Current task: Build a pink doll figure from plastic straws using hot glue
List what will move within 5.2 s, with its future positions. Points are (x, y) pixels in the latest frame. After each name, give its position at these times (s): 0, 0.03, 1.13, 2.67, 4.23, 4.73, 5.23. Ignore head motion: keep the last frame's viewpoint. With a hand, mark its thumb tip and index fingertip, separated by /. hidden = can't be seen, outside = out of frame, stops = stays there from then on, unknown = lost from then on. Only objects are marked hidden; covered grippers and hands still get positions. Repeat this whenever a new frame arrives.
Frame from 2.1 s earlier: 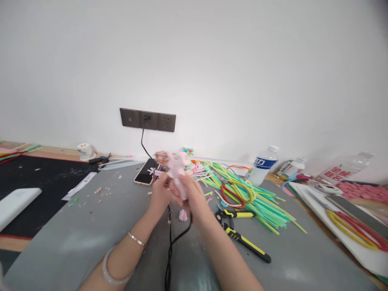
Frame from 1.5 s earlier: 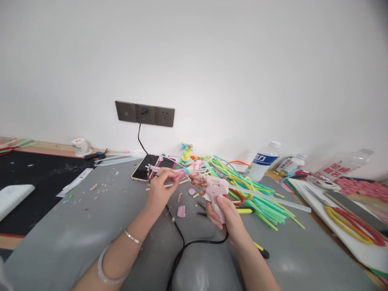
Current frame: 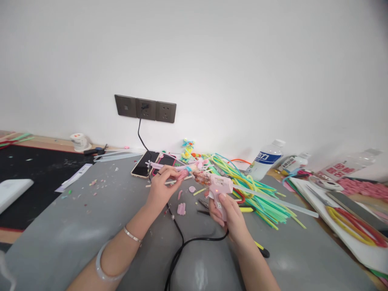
pink hot glue gun: (219, 187) (219, 187) (213, 189) (215, 190) (204, 165) (101, 187) (109, 191)
left hand: (182, 177)/(180, 179) (182, 177)/(180, 179) (183, 178)/(181, 180) (184, 178)/(182, 180) (184, 178)/(181, 180) (183, 175)/(181, 176) (179, 170)/(176, 171)
right hand: (218, 193)/(209, 199) (218, 193)/(209, 199) (213, 198)/(202, 203) (214, 197)/(204, 202) (205, 176)/(194, 170) (94, 199)/(103, 173) (141, 216)/(139, 219)

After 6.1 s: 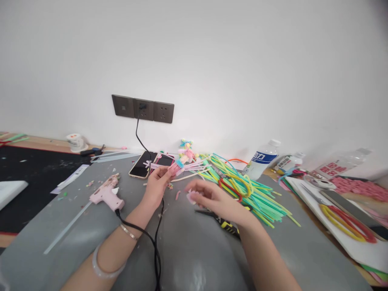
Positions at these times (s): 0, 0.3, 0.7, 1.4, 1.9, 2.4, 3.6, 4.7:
pink doll figure with blue band: (179, 164) (181, 164) (182, 165) (184, 167) (186, 168) stops
small folded light pink piece: (191, 196) (207, 168) (196, 170) (188, 179) stops
left hand: (174, 170)/(171, 170) (175, 171)/(171, 170) (177, 174)/(172, 171) (176, 176)/(175, 178) (177, 178)/(177, 181) (177, 179)/(178, 182) stops
right hand: (189, 195)/(186, 195) (201, 171)/(200, 168) (194, 170)/(196, 174) (190, 178)/(189, 182) stops

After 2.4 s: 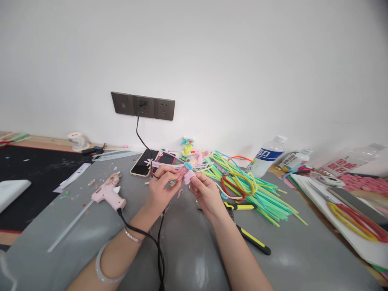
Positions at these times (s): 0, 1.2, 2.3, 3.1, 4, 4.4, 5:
pink doll figure with blue band: (189, 167) (189, 167) (190, 167) (194, 169) (202, 178) (206, 184) (208, 188)
small folded light pink piece: (189, 176) (189, 176) (189, 177) (192, 178) (196, 189) (198, 196) (200, 201)
left hand: (179, 178)/(180, 181) (180, 178)/(180, 182) (180, 179)/(181, 183) (187, 176)/(185, 174) (191, 183)/(194, 182) (192, 189)/(194, 184) (193, 192)/(192, 191)
right hand: (192, 177)/(193, 182) (192, 175)/(193, 182) (191, 174)/(193, 182) (196, 179)/(193, 172) (200, 192)/(192, 173) (204, 200)/(192, 181) (205, 209)/(192, 185)

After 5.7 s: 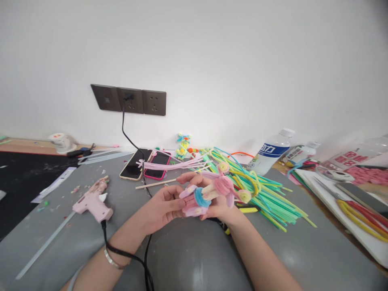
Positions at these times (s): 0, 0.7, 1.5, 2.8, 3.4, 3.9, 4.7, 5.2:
pink doll figure with blue band: (203, 196) (205, 199) (182, 170) (182, 177) (182, 178) (182, 178) (181, 177) (185, 174)
small folded light pink piece: (196, 211) (196, 215) (188, 183) hidden hidden hidden hidden hidden
left hand: (186, 203)/(182, 201) (187, 207)/(183, 204) (182, 185)/(170, 188) (184, 189)/(179, 175) (184, 191)/(180, 177) (183, 191)/(180, 178) (180, 188)/(168, 172) (185, 193)/(175, 171)
right hand: (200, 223)/(187, 193) (200, 226)/(190, 196) (190, 188)/(189, 178) (188, 184)/(181, 179) (188, 185)/(185, 178) (188, 185)/(184, 178) (184, 189)/(185, 177) (191, 181)/(185, 179)

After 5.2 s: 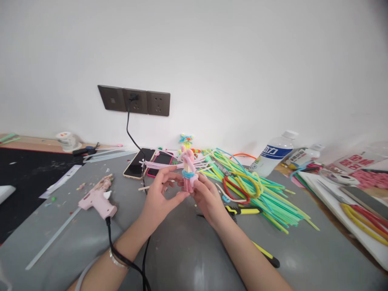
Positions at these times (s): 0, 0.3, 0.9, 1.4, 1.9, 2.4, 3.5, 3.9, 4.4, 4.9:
pink doll figure with blue band: (189, 173) (187, 174) (187, 176) (188, 180) (189, 182) (189, 182) (193, 183) (193, 185) (184, 182) (183, 180)
left hand: (187, 192)/(178, 170) (186, 193)/(182, 172) (187, 195)/(183, 173) (189, 197)/(185, 179) (189, 199)/(185, 182) (191, 201)/(184, 182) (190, 199)/(188, 178) (192, 201)/(187, 178) (182, 187)/(181, 177) (182, 184)/(181, 178)
right hand: (194, 180)/(188, 179) (193, 180)/(183, 181) (195, 183)/(182, 183) (194, 186)/(183, 187) (194, 188)/(183, 189) (194, 188)/(181, 189) (199, 191)/(184, 184) (198, 192)/(183, 186) (187, 191)/(190, 179) (186, 191)/(188, 179)

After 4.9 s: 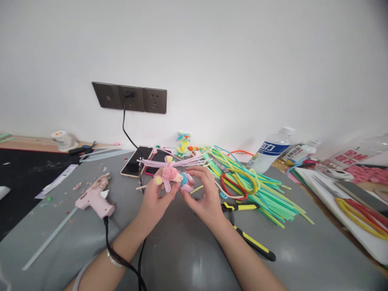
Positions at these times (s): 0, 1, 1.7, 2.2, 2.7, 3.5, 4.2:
pink doll figure with blue band: (181, 178) (184, 191) (190, 180) (192, 179) stops
left hand: (179, 182)/(178, 176) (183, 185)/(184, 189) (181, 187)/(182, 182) (181, 186)/(183, 184) (181, 186)/(183, 181) (186, 191)/(187, 190) (187, 192)/(187, 193)
right hand: (184, 189)/(186, 176) (185, 183)/(179, 179) (193, 174)/(192, 175) (194, 173)/(191, 173) (196, 171)/(192, 172) (199, 170)/(191, 171) (199, 170)/(191, 171)

